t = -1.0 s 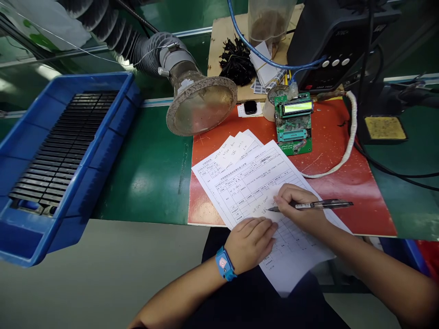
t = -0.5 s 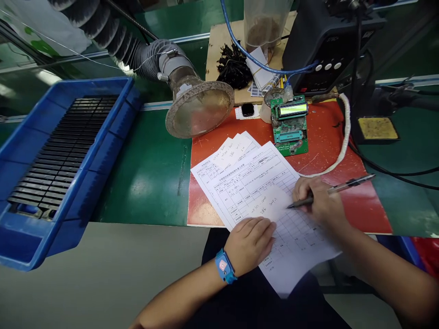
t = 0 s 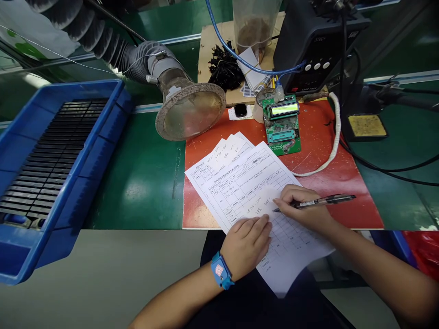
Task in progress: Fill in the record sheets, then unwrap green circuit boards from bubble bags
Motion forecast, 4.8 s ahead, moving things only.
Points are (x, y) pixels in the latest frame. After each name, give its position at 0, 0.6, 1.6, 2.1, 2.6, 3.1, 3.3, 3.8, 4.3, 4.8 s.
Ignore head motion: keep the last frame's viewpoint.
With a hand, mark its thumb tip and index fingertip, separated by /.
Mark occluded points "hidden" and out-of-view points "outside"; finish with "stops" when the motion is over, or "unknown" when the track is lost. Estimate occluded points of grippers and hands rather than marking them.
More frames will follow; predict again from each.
black and clear pen: (315, 202) (320, 201) (301, 195) (360, 186) (341, 197) (290, 201) (291, 199) (292, 198) (294, 195) (295, 195)
handwritten white paper slip: (264, 203) (264, 203) (273, 202) (290, 164) (251, 182) stops
left hand: (270, 240)/(274, 224) (270, 240)/(273, 224) (258, 242)/(269, 232) (263, 244)/(264, 224) (278, 253)/(276, 229) (276, 248)/(277, 226) (275, 247)/(277, 227) (274, 244)/(277, 227) stops
right hand: (277, 201)/(289, 210) (280, 197)/(295, 207) (275, 186)/(283, 178) (317, 160)/(340, 155) (311, 186)/(300, 165) (256, 201)/(266, 209) (257, 198)/(269, 207) (259, 197)/(271, 206) (262, 194)/(276, 204) (262, 193)/(276, 204)

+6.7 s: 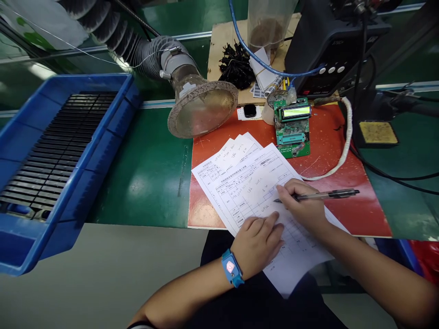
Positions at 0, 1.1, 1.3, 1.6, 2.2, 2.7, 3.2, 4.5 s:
black and clear pen: (317, 196) (316, 196) (315, 195) (336, 195) (327, 202) (329, 199) (332, 197) (315, 208)
right hand: (278, 189)/(289, 202) (281, 186)/(294, 200) (282, 186)/(295, 200) (295, 184)/(302, 200) (288, 194)/(296, 208) (290, 192)/(301, 206) (291, 190)/(301, 204) (279, 203)/(289, 214)

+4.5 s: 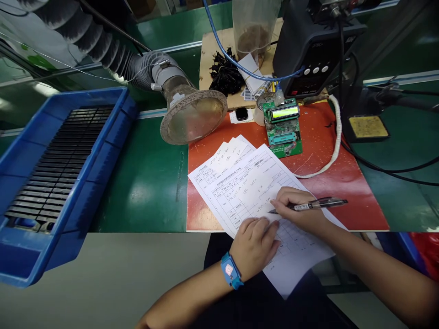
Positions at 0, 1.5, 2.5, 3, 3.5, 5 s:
black and clear pen: (308, 206) (311, 203) (326, 200) (330, 199) hidden hidden
left hand: (278, 242)/(278, 223) (278, 241)/(279, 223) (281, 240)/(281, 220) (281, 240)/(281, 220) (279, 243)/(280, 223) (253, 236)/(255, 221)
right hand: (273, 203)/(284, 213) (276, 199)/(292, 208) (289, 197)/(303, 209) (292, 194)/(307, 207) unknown

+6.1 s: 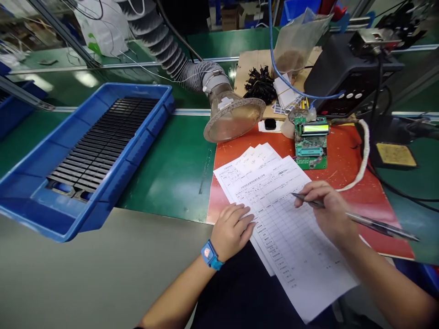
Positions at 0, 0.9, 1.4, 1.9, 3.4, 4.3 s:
black and clear pen: (355, 218) (337, 205) (329, 200) (315, 207) (322, 217) (333, 225)

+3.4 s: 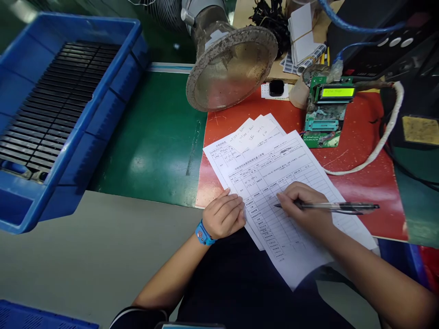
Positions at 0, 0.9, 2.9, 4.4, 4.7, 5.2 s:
black and clear pen: (327, 207) (339, 215) (344, 191) (351, 188) stops
right hand: (280, 197)/(293, 208) (286, 202)/(299, 215) (297, 184)/(308, 198) (302, 182)/(312, 197) stops

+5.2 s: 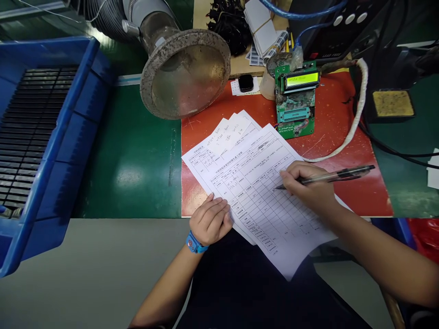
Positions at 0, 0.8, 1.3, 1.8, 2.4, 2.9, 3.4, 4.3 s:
black and clear pen: (324, 177) (326, 178) (329, 176) (329, 178) (333, 175) (336, 174) (339, 174) (253, 114)
right hand: (282, 174)/(295, 188) (283, 175)/(296, 188) (283, 173)/(297, 188) (284, 173)/(298, 187) (290, 170)/(300, 185) (292, 167)/(302, 183) (297, 165)/(305, 182) (251, 129)/(247, 118)

